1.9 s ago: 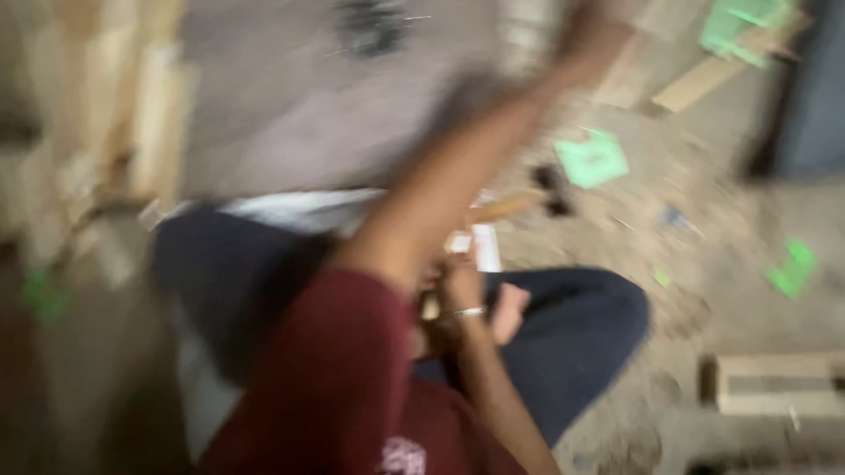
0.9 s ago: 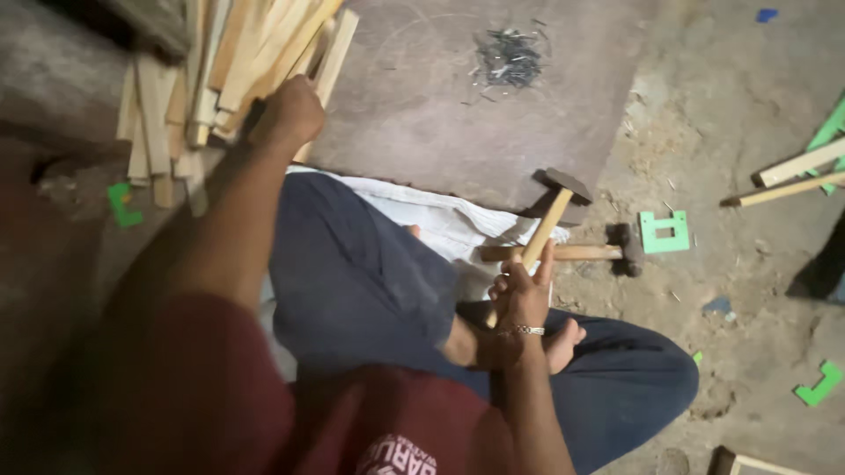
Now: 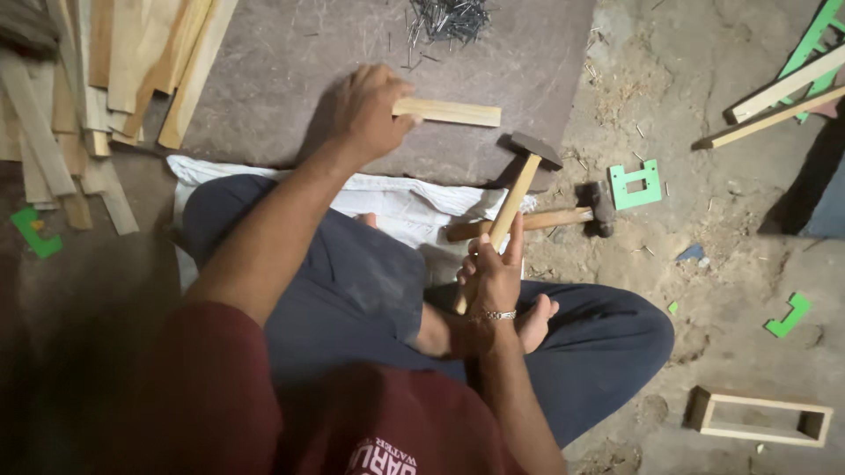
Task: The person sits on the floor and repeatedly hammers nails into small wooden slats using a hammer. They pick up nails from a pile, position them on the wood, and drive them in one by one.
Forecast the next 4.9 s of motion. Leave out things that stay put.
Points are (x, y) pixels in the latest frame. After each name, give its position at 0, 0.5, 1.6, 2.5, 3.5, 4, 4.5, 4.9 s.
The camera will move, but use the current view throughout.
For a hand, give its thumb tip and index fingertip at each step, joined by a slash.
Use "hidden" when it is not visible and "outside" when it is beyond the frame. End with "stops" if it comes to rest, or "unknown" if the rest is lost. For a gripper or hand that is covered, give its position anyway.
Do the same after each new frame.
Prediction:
cross-peen hammer with pale wooden handle: (511, 206) (508, 204) (502, 213) (530, 154) (511, 169) (519, 213) (518, 211) (526, 209)
pale wooden slat: (420, 110) (421, 111) (385, 113) (376, 106) (371, 108) (485, 74) (433, 132) (415, 133)
left hand: (413, 115)/(410, 93) (407, 61)/(395, 59) (463, 107)/(470, 95) (463, 108)/(459, 58) (450, 112)/(456, 64) (485, 68)/(483, 32) (375, 104)/(358, 93) (410, 73)/(407, 70)
right hand: (482, 242)/(518, 215) (475, 241)/(517, 215) (469, 261)/(509, 225) (487, 237)/(521, 201) (474, 237)/(507, 201) (484, 248)/(525, 218) stops

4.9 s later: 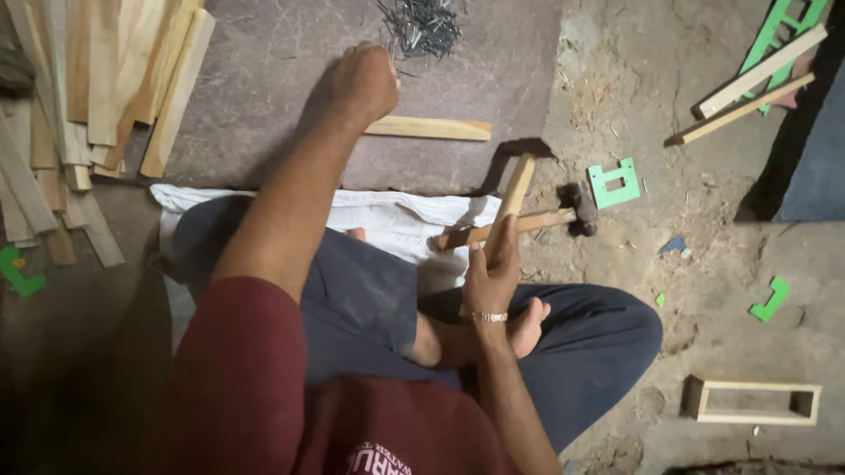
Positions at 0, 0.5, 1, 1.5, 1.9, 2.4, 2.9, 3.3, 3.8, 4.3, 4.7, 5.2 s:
cross-peen hammer with pale wooden handle: (511, 206) (488, 201) (491, 207) (492, 204) (504, 166) (542, 143) (497, 170) (486, 225) (446, 313) (481, 219) (478, 208) (483, 209)
pale wooden slat: (412, 127) (412, 127) (408, 144) (404, 135) (372, 127) (368, 117) (366, 119) (386, 128) (686, 119) (688, 69) stops
orange-brown wooden slat: hidden hidden hidden hidden hidden hidden hidden hidden hidden (79, 10) (225, 34) (368, 126)
left hand: (389, 76)/(385, 74) (428, 110)/(431, 101) (452, 116)/(453, 110) (454, 119)/(457, 112) (452, 122)/(449, 86) (442, 118)/(439, 67) (433, 114)/(436, 72) (375, 136)/(379, 112) (647, 140)/(667, 95) (154, 59)/(129, 42) (217, 28)/(220, 17) (379, 122)/(386, 115)
right hand: (472, 243)/(508, 214) (458, 248)/(493, 212) (462, 251)/(499, 214) (463, 250)/(500, 216) (473, 241)/(503, 207) (492, 234)/(526, 203) (469, 235)/(501, 201) (465, 261)/(493, 229) (459, 270)/(487, 236) (459, 257)/(490, 223) (456, 251)/(488, 219) (461, 246)/(491, 215)

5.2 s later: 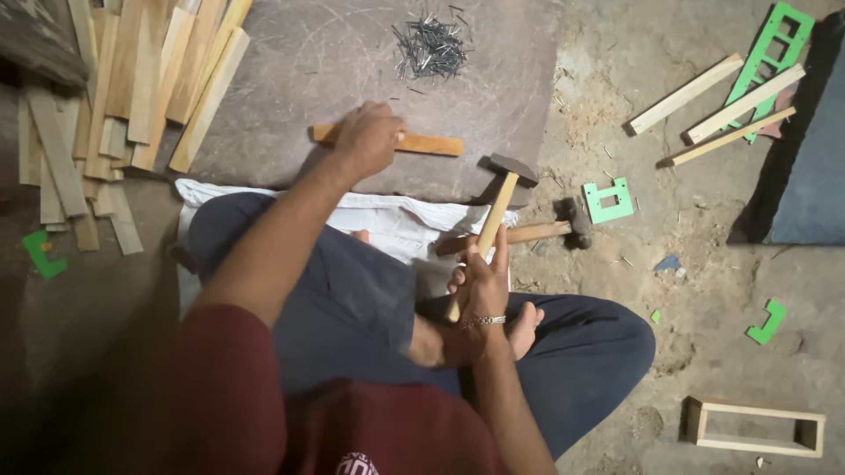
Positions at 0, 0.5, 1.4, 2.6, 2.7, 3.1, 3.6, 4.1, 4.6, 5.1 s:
cross-peen hammer with pale wooden handle: (494, 219) (496, 216) (478, 173) (479, 209) (480, 181) (466, 157) (455, 156) (490, 208) (491, 212) (493, 215)
orange-brown wooden slat: (388, 140) (391, 123) (391, 128) (366, 124) (363, 119) (360, 119) (362, 119) (376, 124) (359, 141) (378, 133)
left hand: (398, 137)/(405, 131) (410, 99)/(406, 95) (416, 136)/(419, 126) (444, 121)/(447, 105) (443, 120)/(443, 92) (443, 120)/(430, 65) (427, 120)/(420, 63) (447, 122)/(446, 93) (319, 109)/(291, 102) (403, 145)/(401, 122)
right hand: (472, 252)/(501, 226) (475, 249)/(506, 225) (455, 225)/(484, 190) (465, 261)/(489, 232) (466, 252)/(495, 217) (457, 227)/(480, 189) (451, 230)/(474, 194) (466, 254)/(495, 228) stops

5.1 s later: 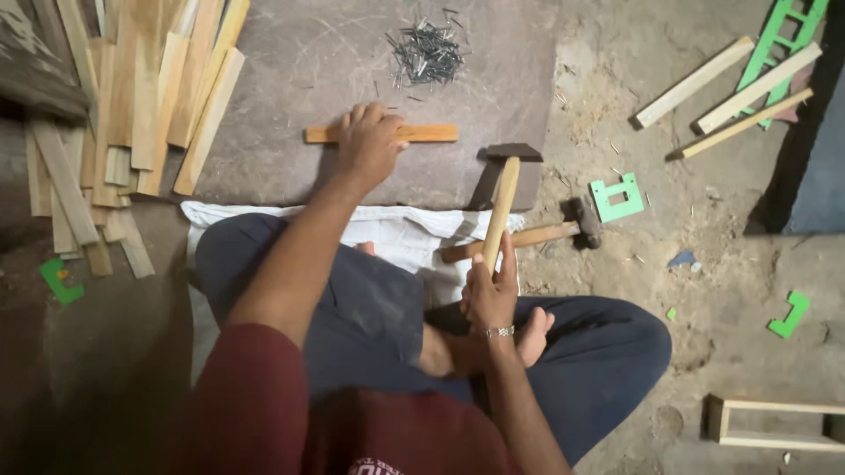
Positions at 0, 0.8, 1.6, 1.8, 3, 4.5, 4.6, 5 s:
cross-peen hammer with pale wooden handle: (500, 211) (490, 190) (488, 206) (487, 207) (470, 154) (491, 204) stops
orange-brown wooden slat: (382, 133) (388, 126) (367, 127) (368, 127) (361, 120) (771, 91) stops
light tan wooden slat: (210, 121) (210, 121) (210, 121) (210, 121) (210, 121) (210, 121) (210, 121) (199, 103)
left hand: (406, 144)/(404, 121) (387, 81)/(383, 81) (438, 115)/(438, 110) (438, 114)/(437, 108) (426, 123)/(414, 73) (352, 98)/(337, 72) (288, 90)/(270, 68) (217, 104)/(203, 91)
right hand: (477, 254)/(507, 227) (467, 245)/(497, 213) (468, 263)/(497, 230) (467, 263)/(496, 230) (458, 231)/(474, 194) (474, 250)/(494, 228) stops

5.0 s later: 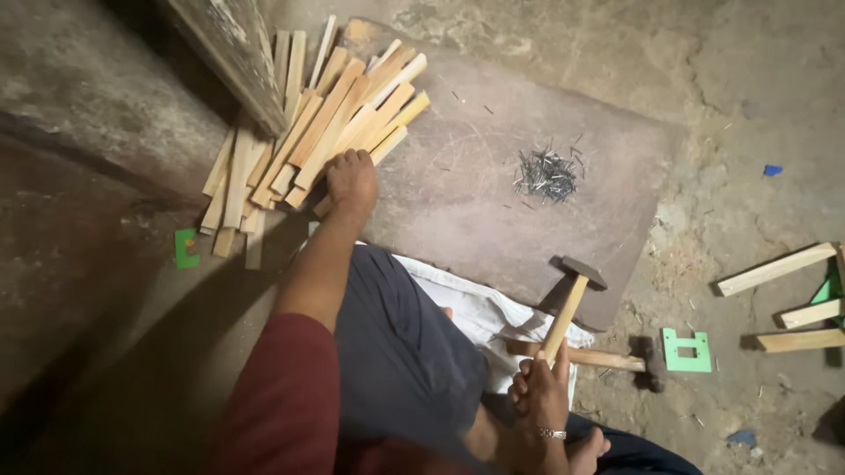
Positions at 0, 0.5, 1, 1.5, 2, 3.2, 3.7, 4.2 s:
cross-peen hammer with pale wooden handle: (561, 321) (567, 319) (580, 327) (581, 325) (581, 326) (562, 327) stops
light tan wooden slat: (362, 169) (452, 181) (530, 254) (496, 241) (497, 231) (468, 235) (475, 232) (478, 232)
left hand: (365, 172)/(360, 161) (433, 186)/(437, 176) (514, 255)/(530, 264) (491, 249)/(492, 237) (514, 211)/(508, 208) (515, 255)/(528, 249) (540, 237)/(541, 231) (541, 238)/(544, 232)
right hand: (540, 357)/(563, 341) (538, 354)/(562, 337) (551, 357)/(575, 342) (550, 358)/(576, 344) (551, 360)/(578, 347) (534, 378)/(565, 358) (538, 373)/(565, 354) (537, 373)/(568, 352)

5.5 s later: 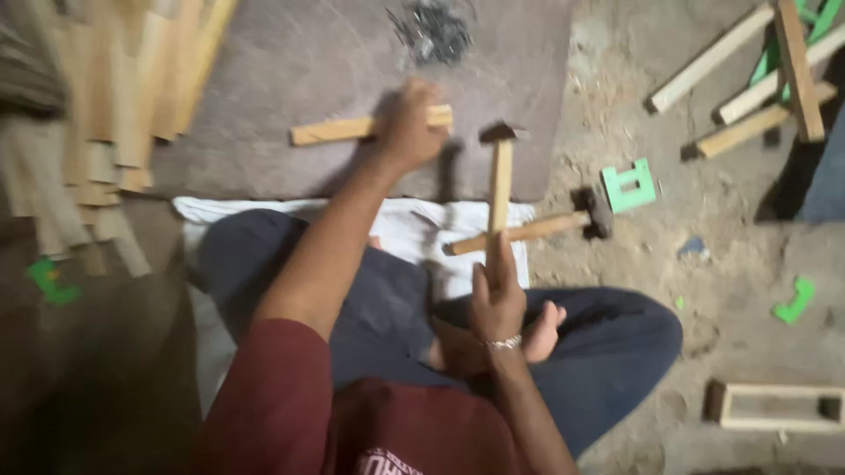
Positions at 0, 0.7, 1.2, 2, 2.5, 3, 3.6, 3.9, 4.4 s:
cross-peen hammer with pale wooden handle: (499, 195) (510, 186) (506, 196) (501, 194) (505, 199) (500, 190) (524, 129) (485, 152) (524, 207)
light tan wooden slat: (370, 127) (410, 100) (410, 117) (380, 122) stops
left hand: (439, 125)/(437, 96) (363, 86)/(350, 76) (394, 50)/(390, 51) (455, 116)/(454, 111) (457, 113)/(457, 108) (460, 118)/(461, 108) (450, 116)/(442, 65) (437, 115)/(433, 64) (392, 131)/(401, 106)
right hand: (481, 269)/(506, 236) (481, 239)/(513, 215) (479, 245)/(512, 217) (476, 253)/(508, 221) (479, 252)/(509, 220) (483, 247)/(516, 211) (498, 235)/(530, 200) (476, 239)/(498, 206) (492, 261)/(525, 232)

